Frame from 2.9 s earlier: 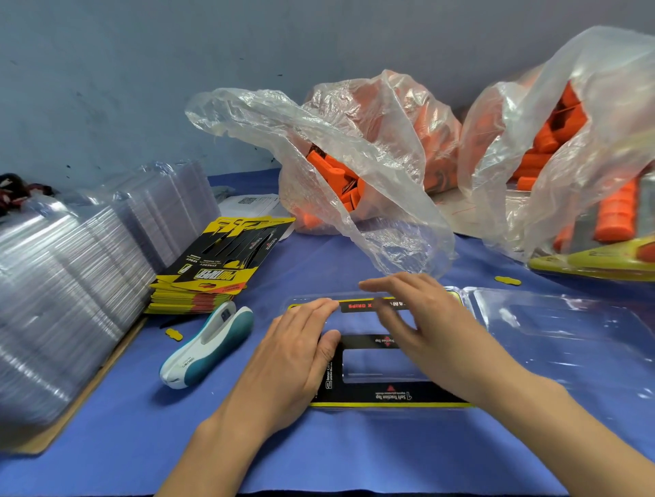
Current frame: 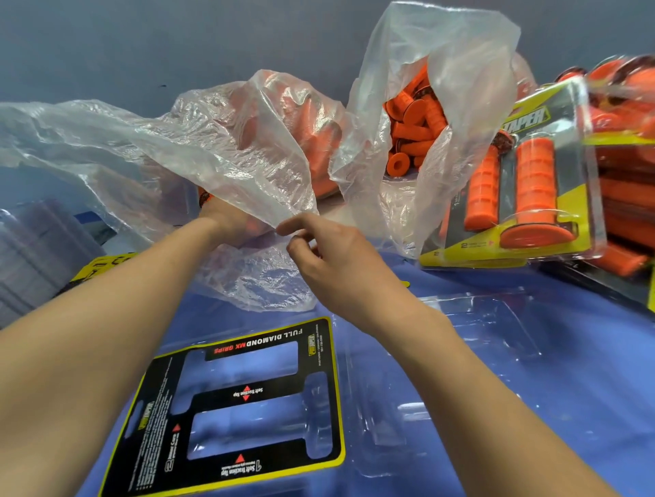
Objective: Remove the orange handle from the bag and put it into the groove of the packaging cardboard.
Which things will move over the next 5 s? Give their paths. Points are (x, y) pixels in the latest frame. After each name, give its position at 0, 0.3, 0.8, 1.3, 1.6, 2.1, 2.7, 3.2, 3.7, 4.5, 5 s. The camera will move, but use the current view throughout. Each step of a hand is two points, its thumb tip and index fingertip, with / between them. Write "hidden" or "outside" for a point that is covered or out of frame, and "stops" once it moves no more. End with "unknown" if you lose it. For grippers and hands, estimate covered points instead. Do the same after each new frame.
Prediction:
orange handle grip: hidden hidden (170, 237) (218, 292) (215, 302) (190, 316) (193, 353) (202, 355) (220, 373) (226, 373) (226, 376)
left hand: (266, 207)/(255, 210) (189, 181)/(199, 172) (116, 215)/(141, 198) (164, 259)/(189, 254) (175, 290)/(182, 298) (128, 301)/(129, 278) (164, 382)/(154, 343) (163, 383)/(162, 350) (184, 393)/(181, 360) (188, 392)/(195, 335) (135, 377)/(161, 333)
right hand: (298, 237)/(278, 232) (286, 243)/(265, 238) (207, 278)/(227, 186) (213, 311)/(225, 269) (215, 320)/(233, 278) (207, 326)/(222, 288) (223, 368)/(213, 331) (238, 358)/(225, 299) (307, 339)/(286, 321) (306, 356)/(294, 349) (322, 336)/(299, 318)

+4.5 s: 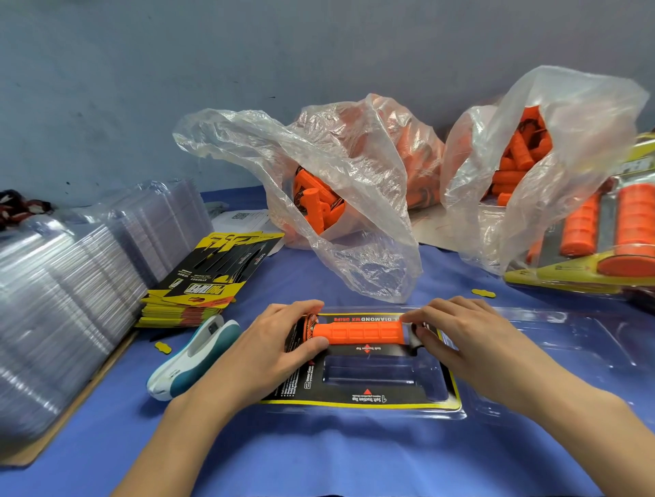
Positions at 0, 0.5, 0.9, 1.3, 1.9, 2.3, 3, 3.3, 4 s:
left hand: (327, 341)/(325, 302) (298, 320)/(301, 295) (305, 376)/(299, 329) (292, 378)/(289, 334) (450, 422)/(456, 409) (456, 427)/(460, 411) (285, 359)/(268, 348) (277, 373)/(268, 353) (256, 339)/(262, 346)
right hand: (419, 333)/(405, 327) (438, 317)/(418, 301) (450, 355)/(434, 342) (452, 352)/(435, 349) (451, 357)/(437, 350) (453, 352)/(439, 348) (456, 352)/(441, 353) (459, 350)/(440, 354) (461, 337)/(442, 340)

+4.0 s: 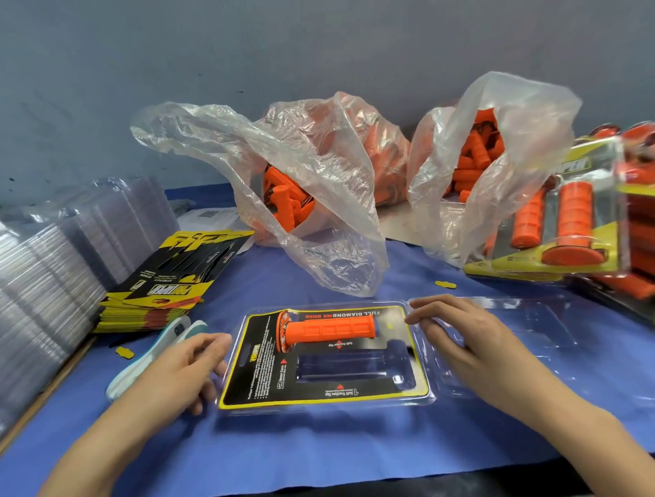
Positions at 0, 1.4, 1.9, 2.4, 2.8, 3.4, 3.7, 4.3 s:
orange handle grip: hidden hidden hidden (498, 167) (399, 205) (383, 255) (348, 262) (328, 250)

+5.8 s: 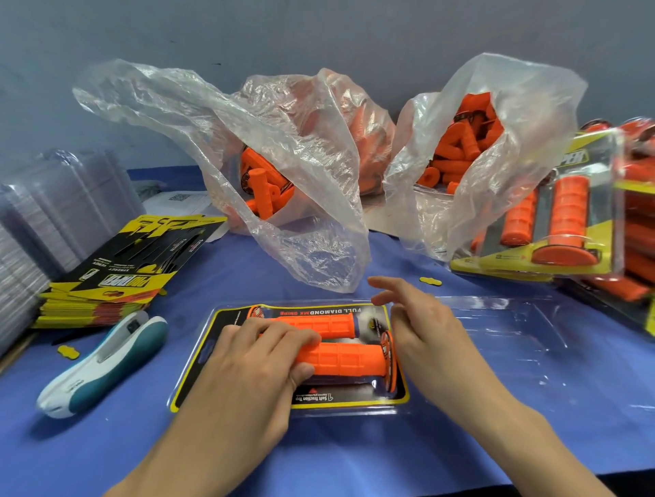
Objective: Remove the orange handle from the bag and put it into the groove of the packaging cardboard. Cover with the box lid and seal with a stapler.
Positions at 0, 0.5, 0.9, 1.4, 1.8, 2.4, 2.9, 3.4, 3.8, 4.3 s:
clear plastic clamshell box: (401, 357) (401, 357) (401, 357) (401, 357) (386, 352) (407, 353) (393, 359) (277, 362) (295, 338) (310, 326)
black and yellow packaging card: (295, 350) (295, 350) (295, 350) (295, 350) (309, 350) (310, 344) (305, 350) (290, 354) (302, 334) (311, 325)
orange handle grip: (312, 326) (312, 326) (312, 326) (312, 326) (312, 326) (312, 326) (312, 326) (312, 326) (316, 315) (322, 304)
orange handle grip: (343, 360) (342, 368) (338, 371) (326, 370) (328, 371) (313, 389) (313, 389) (313, 389) (331, 352) (351, 335)
left hand: (306, 366)/(312, 347) (313, 385)/(315, 358) (312, 381)/(316, 363) (220, 315)/(218, 302) (233, 322)/(222, 328) (237, 324)/(221, 327) (229, 323)/(206, 308) (202, 325)/(210, 337) (202, 311)/(219, 316) (346, 382)/(342, 359)
right hand: (397, 310)/(366, 282) (396, 320)/(364, 300) (381, 307)/(363, 301) (357, 335)/(345, 311) (358, 334)/(347, 313) (449, 436)/(445, 428) (436, 389)/(446, 400) (333, 429)/(340, 399) (387, 369)/(381, 372) (395, 352)/(394, 361)

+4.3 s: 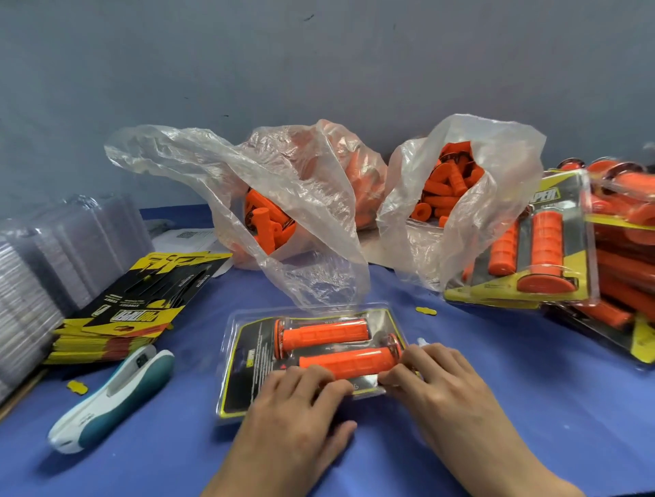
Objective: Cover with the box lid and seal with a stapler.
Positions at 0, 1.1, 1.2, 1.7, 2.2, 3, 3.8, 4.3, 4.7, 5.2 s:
clear plastic clamshell box: (312, 357) (348, 358) (348, 358) (358, 359) (348, 369) (337, 332) (299, 344) (335, 338) (368, 342) (363, 353)
black and yellow packaging card: (312, 357) (347, 358) (347, 359) (353, 359) (346, 369) (336, 332) (299, 343) (335, 337) (366, 341) (359, 353)
orange handle grip: (322, 335) (353, 333) (353, 331) (351, 338) (335, 346) (319, 321) (286, 348) (328, 348) (358, 354) (362, 368)
orange handle grip: (350, 363) (382, 360) (382, 359) (392, 351) (376, 348) (343, 301) (286, 317) (307, 319) (327, 323) (320, 335)
left hand: (347, 411)/(343, 389) (280, 392)/(266, 405) (282, 394)/(267, 406) (303, 403)/(303, 414) (299, 398)/(313, 411) (329, 381)/(321, 389) (333, 371)/(322, 385) (286, 372)/(274, 379) (296, 380)/(290, 395) (251, 359)/(275, 356)
right hand: (393, 379)/(393, 389) (432, 368)/(432, 372) (433, 365)/(434, 368) (386, 391)/(367, 398) (340, 405)/(341, 427) (378, 380)/(376, 382) (362, 399)/(370, 391) (404, 358)/(412, 365) (364, 381)/(349, 374) (334, 400)/(325, 406)

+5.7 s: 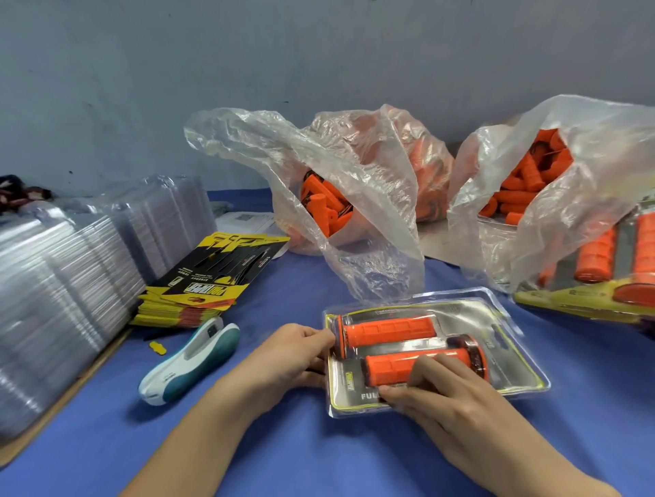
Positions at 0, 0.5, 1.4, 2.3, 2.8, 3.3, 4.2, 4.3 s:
clear plastic clamshell box: (430, 354) (433, 357) (437, 363) (443, 361) stops
black and yellow packaging card: (430, 354) (433, 357) (437, 363) (443, 361) stops
orange handle grip: (420, 366) (420, 368) (438, 371) (464, 357) stops
orange handle grip: (387, 331) (386, 335) (389, 347) (410, 352) stops
left hand: (340, 341)/(353, 356) (331, 321)/(339, 346) (339, 366)/(336, 365) (364, 374)/(366, 376) (356, 368)/(354, 369) (369, 381)/(372, 380) (364, 389)/(361, 380) (370, 387)/(367, 383)
right hand: (398, 398)/(382, 390) (402, 399)/(382, 393) (377, 446)/(373, 414) (398, 397)/(408, 420) (396, 396)/(410, 418) (392, 399)/(397, 401) (391, 400)/(403, 412) (389, 399)/(401, 408)

